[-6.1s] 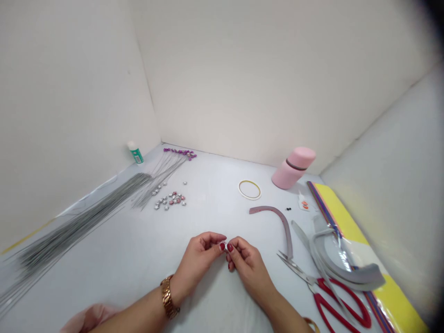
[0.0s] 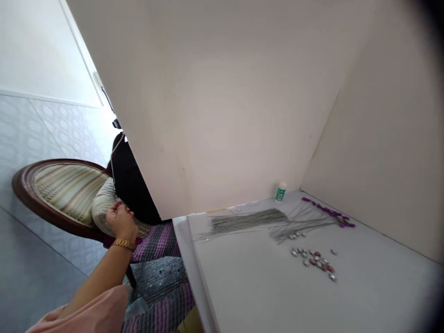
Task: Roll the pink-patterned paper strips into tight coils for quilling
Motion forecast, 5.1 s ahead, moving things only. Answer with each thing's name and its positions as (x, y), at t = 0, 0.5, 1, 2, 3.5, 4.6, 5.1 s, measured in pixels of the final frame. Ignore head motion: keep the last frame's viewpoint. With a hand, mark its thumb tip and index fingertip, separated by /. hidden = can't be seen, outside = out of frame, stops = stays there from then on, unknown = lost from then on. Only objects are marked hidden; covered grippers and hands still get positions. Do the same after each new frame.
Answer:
left hand: (124, 204)/(126, 201) (165, 207)/(166, 200) (285, 262)/(293, 258) outside outside outside outside

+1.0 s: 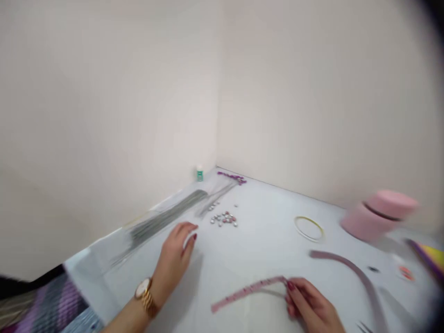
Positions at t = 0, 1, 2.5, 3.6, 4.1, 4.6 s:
pink patterned paper strip: hidden (247, 271) (241, 270) (242, 278) (238, 272) (243, 269)
left hand: (195, 241)/(201, 234) (284, 282)/(286, 279) (283, 287)/(281, 284) (285, 283)/(283, 292) (281, 278)/(277, 290) (284, 284)/(281, 294)

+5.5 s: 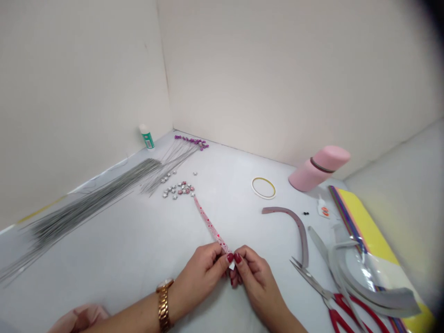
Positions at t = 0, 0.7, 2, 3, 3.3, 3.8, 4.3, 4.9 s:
pink patterned paper strip: (212, 229) (216, 230) (229, 228) (224, 226) (231, 227) (231, 229) (237, 238) (234, 242)
left hand: (234, 252)/(235, 272) (241, 262)/(236, 262) (236, 250)/(231, 263) (232, 253)/(229, 265) (228, 257)/(233, 250) (229, 254)/(236, 259) (230, 250)/(232, 255) (231, 246)/(234, 255)
right hand: (235, 257)/(233, 270) (238, 254)/(236, 268) (237, 257)/(231, 269) (234, 258)/(232, 267) (236, 258)/(232, 266) (235, 257)/(232, 264) (237, 257)/(232, 257) (235, 256)/(233, 267)

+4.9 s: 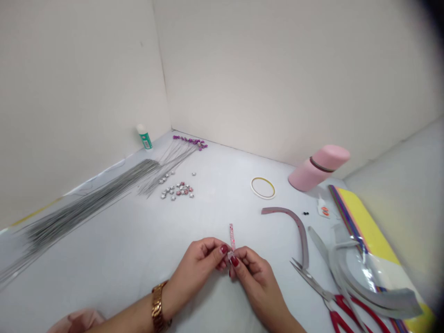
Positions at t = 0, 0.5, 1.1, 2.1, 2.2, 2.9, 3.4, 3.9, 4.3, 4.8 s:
pink patterned paper strip: (232, 243) (226, 252) (227, 258) (234, 270) (235, 271) (230, 273) (228, 272) (228, 268) (231, 270) (228, 258)
left hand: (229, 248)/(233, 257) (230, 252)/(229, 256) (231, 250)/(228, 256) (225, 256)/(235, 258) (225, 257)/(236, 258) (230, 249)/(231, 258) (227, 252)/(231, 259) (226, 257)/(239, 256) (229, 255)/(234, 259) (233, 251)/(228, 255)
right hand: (234, 258)/(232, 270) (231, 260)/(229, 268) (227, 262)/(226, 273) (234, 255)/(229, 264) (235, 255)/(229, 261) (228, 256)/(227, 273) (231, 257)/(225, 270) (234, 253)/(228, 258) (233, 255)/(228, 265) (229, 257)/(228, 266)

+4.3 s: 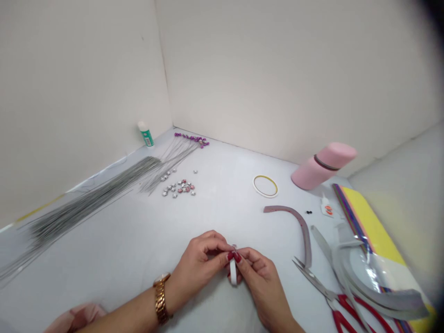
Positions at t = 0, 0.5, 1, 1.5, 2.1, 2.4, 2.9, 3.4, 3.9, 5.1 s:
pink patterned paper strip: (233, 269) (231, 257) (231, 256) (232, 257) (234, 269) (234, 271) (236, 266) (233, 271) (229, 268) (233, 269)
left hand: (231, 254)/(236, 258) (235, 250)/(231, 254) (233, 252)/(233, 254) (235, 251)/(232, 255) (229, 251)/(231, 254) (227, 255)/(234, 259) (227, 254)/(235, 255) (232, 249)/(232, 256) (226, 246)/(230, 252) (229, 257)/(241, 255)
right hand: (235, 254)/(230, 264) (231, 255)/(230, 265) (230, 258)/(230, 266) (230, 257)/(229, 267) (231, 257)/(229, 268) (235, 255)/(228, 262) (237, 252)/(230, 252) (232, 255)/(229, 261) (230, 257)/(230, 263) (239, 252)/(231, 257)

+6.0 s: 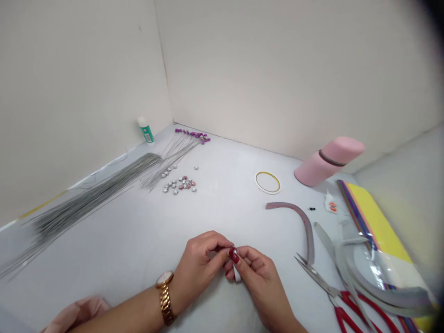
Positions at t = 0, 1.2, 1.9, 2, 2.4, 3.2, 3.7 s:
pink patterned paper strip: (236, 270) (233, 276) (230, 276) (228, 275) (233, 276) (238, 271) (237, 272)
left hand: (230, 249)/(233, 253) (233, 246)/(235, 255) (231, 255)/(241, 255) (231, 256)/(243, 253) (233, 251)/(238, 254) (228, 248)/(232, 251) (226, 248)/(232, 252)
right hand: (234, 253)/(228, 263) (233, 253)/(228, 262) (238, 250)/(234, 260) (238, 250)/(232, 253) (237, 251)/(231, 257) stops

